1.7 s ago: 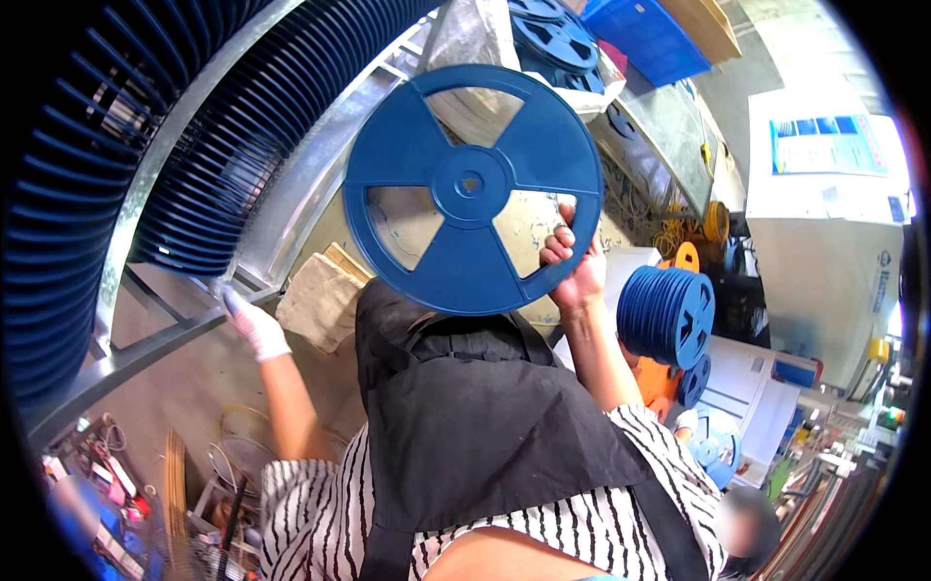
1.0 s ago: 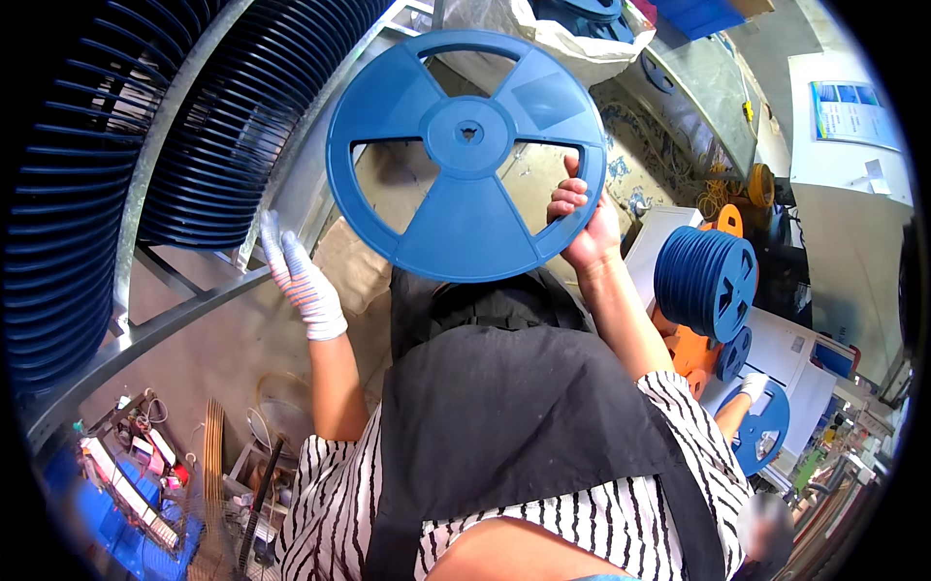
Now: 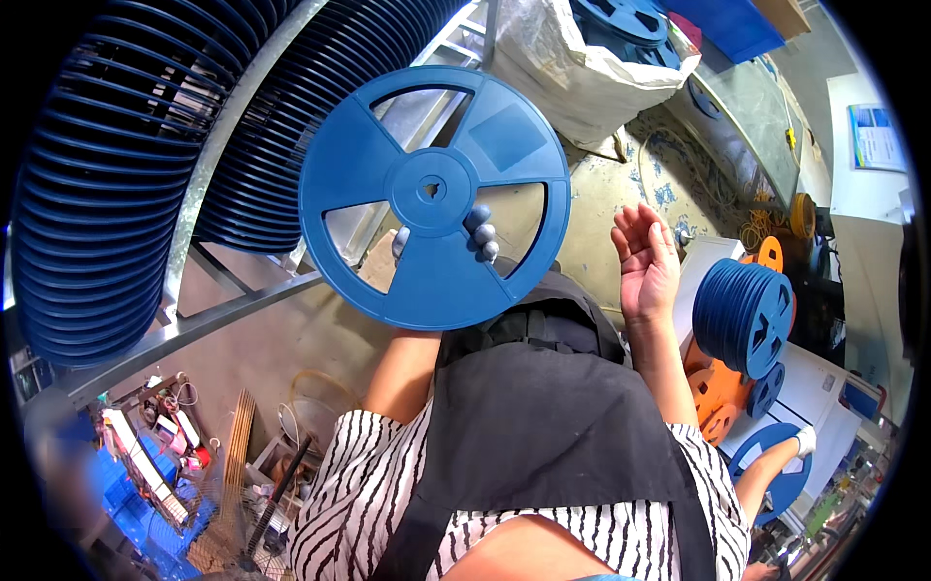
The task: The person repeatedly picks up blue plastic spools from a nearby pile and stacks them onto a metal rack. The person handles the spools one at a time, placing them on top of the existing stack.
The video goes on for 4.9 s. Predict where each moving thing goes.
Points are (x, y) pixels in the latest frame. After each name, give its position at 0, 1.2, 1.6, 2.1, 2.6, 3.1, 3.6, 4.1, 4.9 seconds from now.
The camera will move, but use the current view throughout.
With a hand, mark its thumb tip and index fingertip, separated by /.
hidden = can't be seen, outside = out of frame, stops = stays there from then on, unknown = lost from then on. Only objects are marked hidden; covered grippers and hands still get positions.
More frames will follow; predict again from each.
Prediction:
blue plastic spool: (432, 192) (326, 314) (277, 260) (257, 246) hidden hidden hidden hidden hidden
bunch of blue plastic spools: (758, 324) (758, 324) (758, 324) (758, 324) (758, 324) (771, 316) (759, 318) (756, 320) (699, 257)
left hand: (404, 228)/(462, 195) (336, 314)/(342, 302) (273, 258)/(281, 254) (229, 237)/(237, 214) (322, 282)/(315, 282) (456, 234)/(448, 241) (473, 264)/(460, 264) (453, 266)/(443, 265) (407, 297)/(406, 290)
right hand: (657, 223)/(642, 207) (593, 197)/(587, 183) (594, 194)/(584, 181) (598, 234)/(597, 222) (622, 254)/(619, 248) (725, 324)/(741, 330) (704, 333)/(713, 331) (701, 328)/(711, 329) (686, 300)/(691, 278)

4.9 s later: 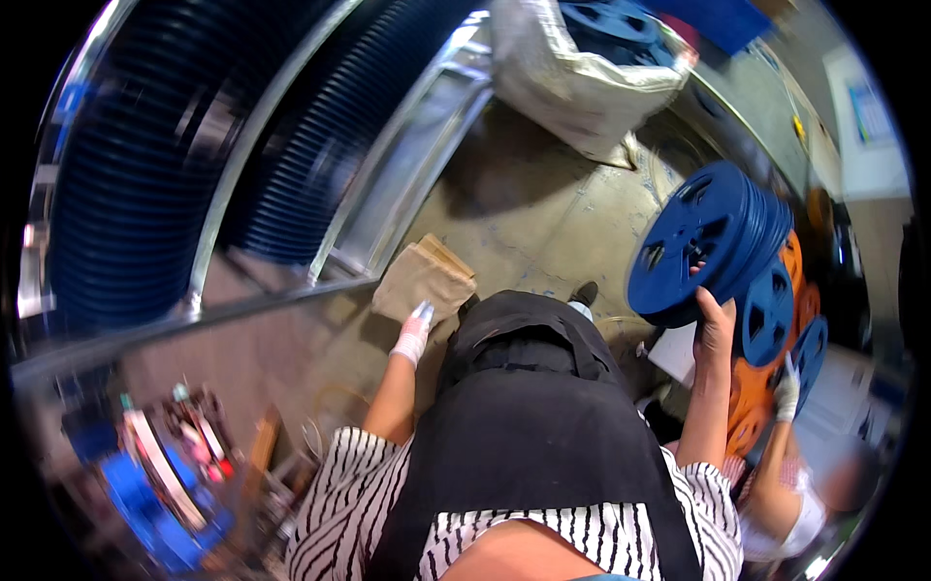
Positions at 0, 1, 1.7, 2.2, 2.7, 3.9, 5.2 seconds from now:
bunch of blue plastic spools: (701, 243) (514, 243) (547, 263) (552, 266) (539, 254) (564, 277) (544, 276)
blue plastic spool: hidden (466, 232) (504, 238) (507, 258) (498, 256) (371, 258) (290, 245)
left hand: (430, 308)/(430, 301) (334, 304)/(334, 282) (363, 280)/(361, 255) (376, 224)/(360, 209) (478, 270)/(455, 243) (347, 285)/(393, 243) (274, 246)/(285, 228)
right hand: (694, 289)/(699, 268) (589, 299)/(571, 256) (607, 311)/(595, 270) (611, 329)/(598, 289) (582, 327)/(568, 284) (615, 283)/(590, 281) (597, 283)/(578, 280)

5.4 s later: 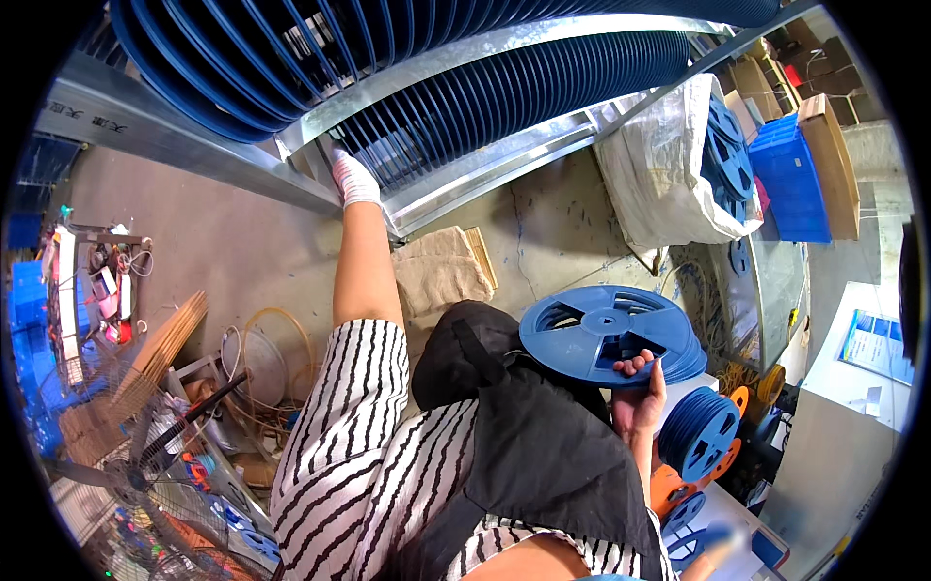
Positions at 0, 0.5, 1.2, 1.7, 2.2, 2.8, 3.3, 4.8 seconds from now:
bunch of blue plastic spools: (611, 333) (619, 308) (625, 298) (666, 306) (638, 342) (626, 333) (611, 317) (603, 317)
blue plastic spool: hidden hidden (628, 291) (625, 287) (541, 243) (527, 237) (399, 288) (355, 154)
left hand: (331, 144)/(347, 137) (372, 214)/(381, 207) (446, 231)/(449, 213) (603, 326)/(580, 267) (516, 261)/(555, 259) (501, 257)/(545, 253) (413, 306)/(418, 300) (353, 168)/(352, 163)
right hand: (660, 359)/(647, 350) (706, 355)/(674, 354) (718, 360)/(694, 366) (682, 375)/(633, 347) (691, 346)/(664, 339) (685, 350)/(658, 347) (676, 324)/(649, 329) (678, 333)/(648, 334)

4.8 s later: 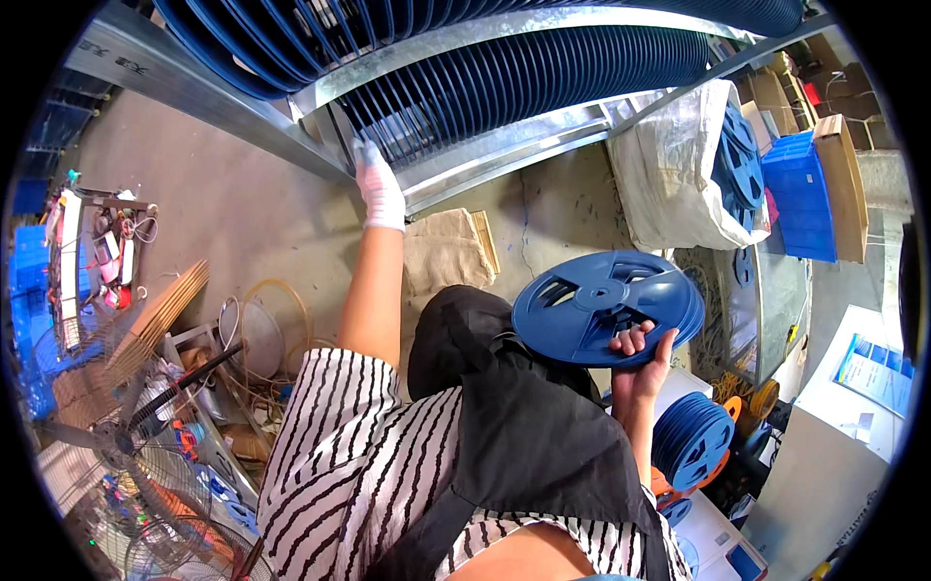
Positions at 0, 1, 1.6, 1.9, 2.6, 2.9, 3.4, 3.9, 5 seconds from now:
bunch of blue plastic spools: (605, 306) (608, 268) (643, 293) (643, 322) (625, 318) (621, 315) (608, 307) (604, 304) (602, 316)
blue plastic spool: hidden (608, 263) (533, 207) (527, 218) (516, 215) (409, 254) (381, 191) (375, 150) (351, 138)
left hand: (364, 141)/(362, 136) (500, 216)/(494, 181) (510, 231)/(552, 232) (495, 230)/(544, 235) (488, 231)/(533, 231) (421, 276)/(425, 267) (389, 197)/(390, 189) (367, 140)/(376, 135) (399, 165)/(367, 151)
right hand: (679, 329)/(649, 327) (706, 344)/(680, 347) (687, 309)/(652, 304) (690, 330)/(662, 322) (679, 330)/(647, 321) (679, 323)/(648, 317) (681, 308)/(645, 308) (673, 307)/(637, 307) (669, 324)/(635, 321)

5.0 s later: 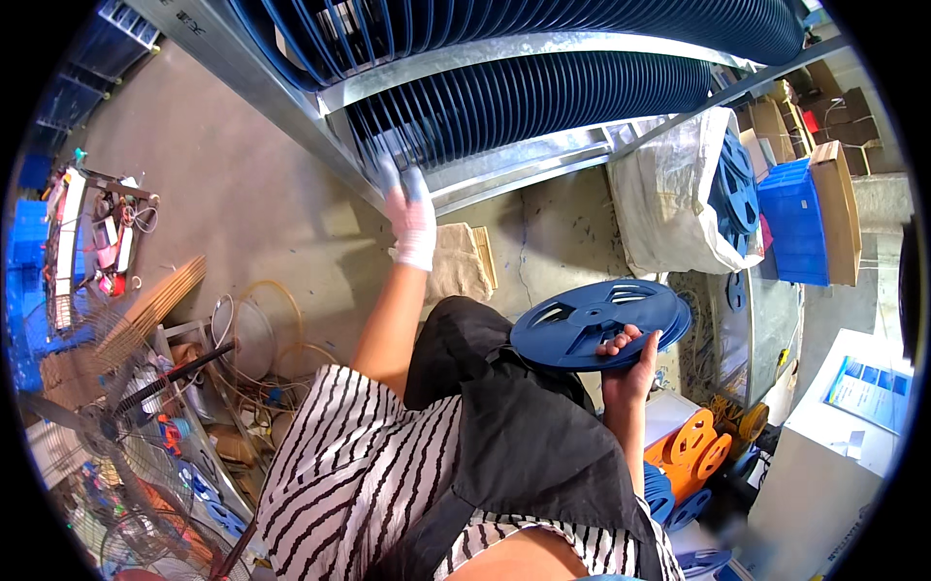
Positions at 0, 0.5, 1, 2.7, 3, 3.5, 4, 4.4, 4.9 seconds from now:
bunch of blue plastic spools: (599, 324) (615, 272) (598, 277) (635, 316) (591, 275) (460, 214) (449, 197) (444, 197) (440, 205)
blue plastic spool: hidden (612, 267) (598, 271) (540, 222) (432, 241) (360, 292) (381, 256) (382, 201) (380, 166)
left hand: (417, 169)/(386, 154) (462, 254)/(459, 230) (460, 224)/(461, 190) (526, 232)/(564, 241) (439, 277)/(464, 267) (382, 325)/(377, 300) (399, 292)/(397, 268) (385, 218)/(393, 206) (373, 169)/(389, 163)
right hand: (663, 332)/(631, 329) (715, 346)/(683, 344) (702, 345)/(681, 353) (680, 341)/(649, 341) (656, 299)/(621, 313) (517, 213)/(502, 243) (502, 183)/(484, 218) (502, 189)/(484, 220) (495, 199)/(477, 228)

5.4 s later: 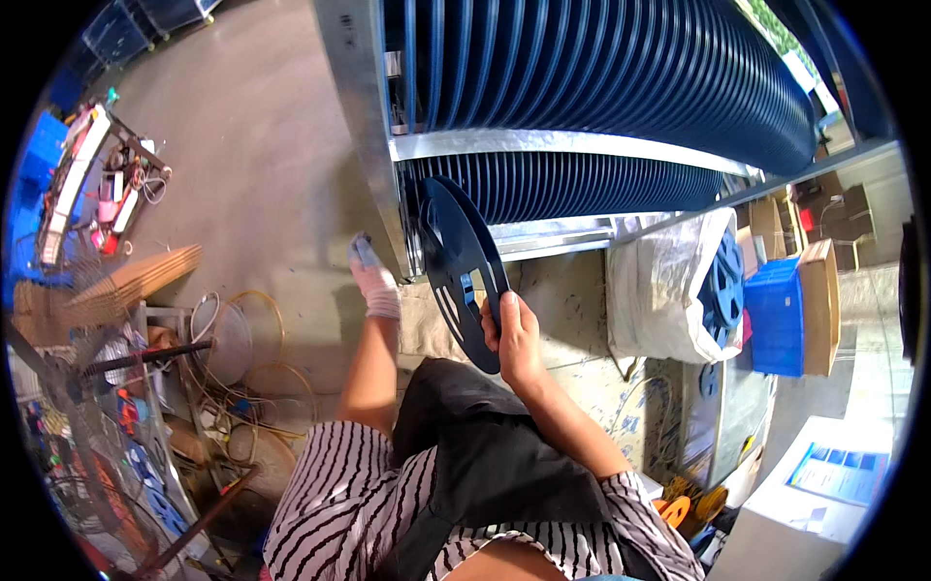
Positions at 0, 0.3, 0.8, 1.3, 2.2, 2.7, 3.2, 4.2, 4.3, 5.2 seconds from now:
bunch of blue plastic spools: (461, 273) (471, 273) (493, 282) (492, 284) (521, 292) (590, 335) (671, 507) outside outside outside
blue plastic spool: (410, 221) (427, 233) (419, 176) (435, 157) (424, 164) hidden hidden hidden hidden hidden
left hand: (361, 241)/(364, 231) (391, 200)/(408, 202) (410, 182)/(416, 166) (421, 163)/(415, 159) (373, 243)/(370, 240) (429, 293)/(426, 289) (515, 334)/(509, 333) (577, 405)/(571, 401) (575, 400)/(567, 396) (633, 421)/(623, 415)
right hand: (509, 290)/(486, 311) (549, 295)/(516, 315) (597, 288)/(558, 318) (595, 300)/(555, 327) (626, 322)/(580, 341) (645, 369)/(610, 363) (639, 521)/(635, 522) (580, 573)/outside (575, 574)/outside outside

